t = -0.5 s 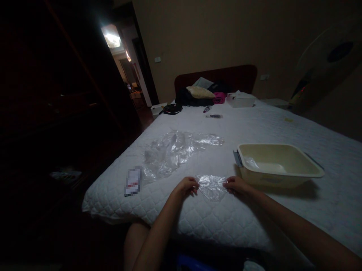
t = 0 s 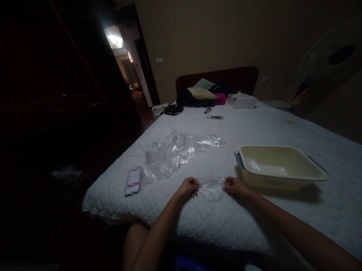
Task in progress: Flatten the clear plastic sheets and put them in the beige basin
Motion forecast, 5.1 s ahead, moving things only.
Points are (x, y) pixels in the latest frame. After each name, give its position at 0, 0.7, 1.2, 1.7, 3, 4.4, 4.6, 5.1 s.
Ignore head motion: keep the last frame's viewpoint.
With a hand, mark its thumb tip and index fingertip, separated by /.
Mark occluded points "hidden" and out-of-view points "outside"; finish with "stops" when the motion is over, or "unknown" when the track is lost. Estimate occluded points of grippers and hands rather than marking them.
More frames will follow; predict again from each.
left hand: (201, 188)/(198, 185) (194, 192)/(201, 185) (198, 199)/(204, 196) (205, 214)/(210, 197) (209, 227)/(211, 208) (204, 196)/(207, 194) (205, 195)/(206, 192) (203, 188)/(203, 184)
right hand: (223, 188)/(225, 183) (231, 192)/(228, 193) (219, 193)/(214, 183) (212, 214)/(208, 192) (219, 198)/(212, 192) (218, 198)/(212, 194) (218, 197)/(213, 195) (214, 188)/(215, 187)

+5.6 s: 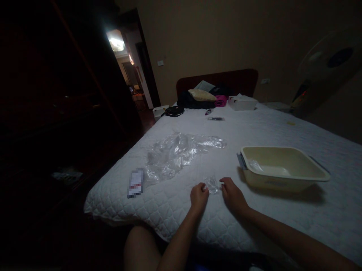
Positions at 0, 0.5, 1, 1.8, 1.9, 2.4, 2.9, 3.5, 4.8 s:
clear plastic glove: (212, 185) (210, 186) (210, 183) (209, 184) (211, 185) (214, 188) (224, 181) (259, 159) (251, 160)
right hand: (223, 187)/(218, 182) (216, 199)/(210, 188) (216, 199)/(211, 187) (216, 187)/(212, 188) (215, 183)/(212, 184) (214, 181)/(214, 182) (226, 174)/(227, 176) (263, 156)/(264, 157) (251, 159)/(247, 158)

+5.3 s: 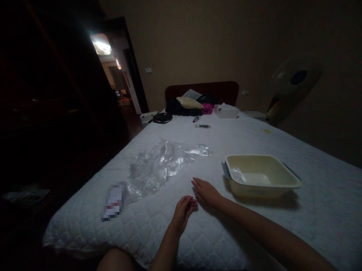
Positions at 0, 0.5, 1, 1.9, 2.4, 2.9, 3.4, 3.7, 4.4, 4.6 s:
clear plastic glove: hidden hidden (158, 170) (175, 187) (186, 196) (196, 194) (197, 206) (203, 213) (196, 210) (196, 210)
left hand: (190, 198)/(192, 198) (174, 199)/(175, 202) (160, 176)/(163, 172) (170, 163)/(170, 168) (180, 169)/(178, 174) unknown
right hand: (198, 194)/(192, 184) (197, 200)/(193, 191) (199, 200)/(195, 192) (184, 194)/(187, 171) (188, 182)/(187, 182) (199, 172)/(198, 174) (206, 191)/(205, 198) (210, 180)/(213, 189) (205, 190)/(209, 193) (205, 191)/(206, 192)

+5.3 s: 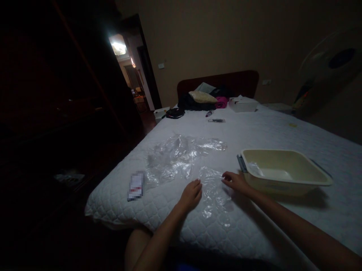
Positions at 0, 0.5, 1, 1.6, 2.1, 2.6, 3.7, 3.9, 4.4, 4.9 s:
clear plastic glove: (215, 196) (217, 194) (216, 195) (209, 195) (211, 191) (216, 190) (215, 188) (215, 188) (214, 196) (212, 198)
left hand: (202, 192)/(204, 185) (200, 194)/(203, 187) (199, 195)/(202, 186) (188, 198)/(191, 191) (184, 194)/(187, 191) (189, 199)/(196, 192) (189, 197)/(194, 190) (189, 197)/(195, 191) (191, 196)/(194, 188) (192, 192)/(193, 192)
right hand: (223, 180)/(223, 178) (234, 191)/(236, 192) (237, 213)/(236, 210) (209, 194)/(206, 194) (195, 205)/(194, 206) (199, 210)/(197, 208) (198, 202)/(195, 202) (198, 201)/(196, 202) (197, 190)/(196, 191) (200, 186)/(199, 185)

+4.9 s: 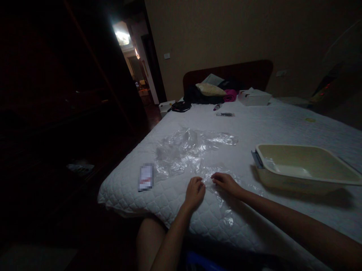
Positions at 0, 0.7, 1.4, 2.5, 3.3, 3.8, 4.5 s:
clear plastic glove: (226, 193) (224, 195) (225, 194) (230, 188) stops
left hand: (204, 186)/(205, 186) (207, 188)/(206, 182) (209, 191)/(211, 189) (214, 197)/(218, 193) (214, 197)/(219, 191) (216, 199)/(219, 192) (217, 202)/(221, 198)
right hand: (214, 180)/(211, 179) (215, 182)/(215, 184) (218, 182)/(215, 181) (230, 215)/(228, 216) (220, 188)/(220, 191) (231, 221)/(220, 194) (235, 216)/(228, 203)

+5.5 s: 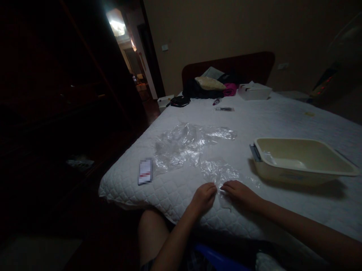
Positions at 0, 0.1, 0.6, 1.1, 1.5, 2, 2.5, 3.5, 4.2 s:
left hand: (215, 194)/(219, 190) (214, 194)/(219, 190) (218, 191)/(218, 189) (218, 189)/(220, 188) (219, 191)/(220, 189) (218, 190)/(220, 188) (227, 199)/(230, 197) (224, 197)/(227, 194) (222, 195)/(225, 189)
right hand: (230, 195)/(220, 190) (228, 195)/(220, 191) (221, 185)/(221, 186) (224, 177)/(226, 173) (232, 177)/(232, 174) (237, 177)/(232, 175) (246, 200)/(239, 196) (236, 196)/(230, 195) (230, 187)/(229, 184)

